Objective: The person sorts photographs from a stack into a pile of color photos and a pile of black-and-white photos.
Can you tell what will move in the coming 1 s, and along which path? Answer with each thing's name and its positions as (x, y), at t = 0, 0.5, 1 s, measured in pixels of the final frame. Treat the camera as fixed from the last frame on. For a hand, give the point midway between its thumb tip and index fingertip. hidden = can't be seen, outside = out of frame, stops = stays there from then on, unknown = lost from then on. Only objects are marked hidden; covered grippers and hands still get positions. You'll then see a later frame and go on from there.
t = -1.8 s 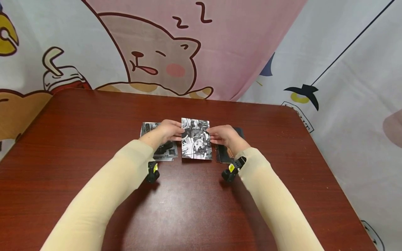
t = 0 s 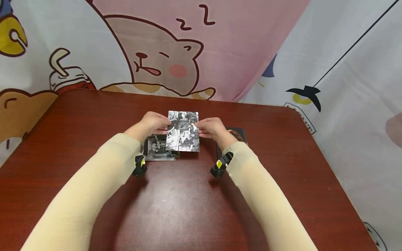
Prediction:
black-and-white photograph: (183, 131) (174, 132) (169, 135)
left hand: (174, 122) (166, 124) (160, 127)
right hand: (200, 125) (192, 127) (187, 129)

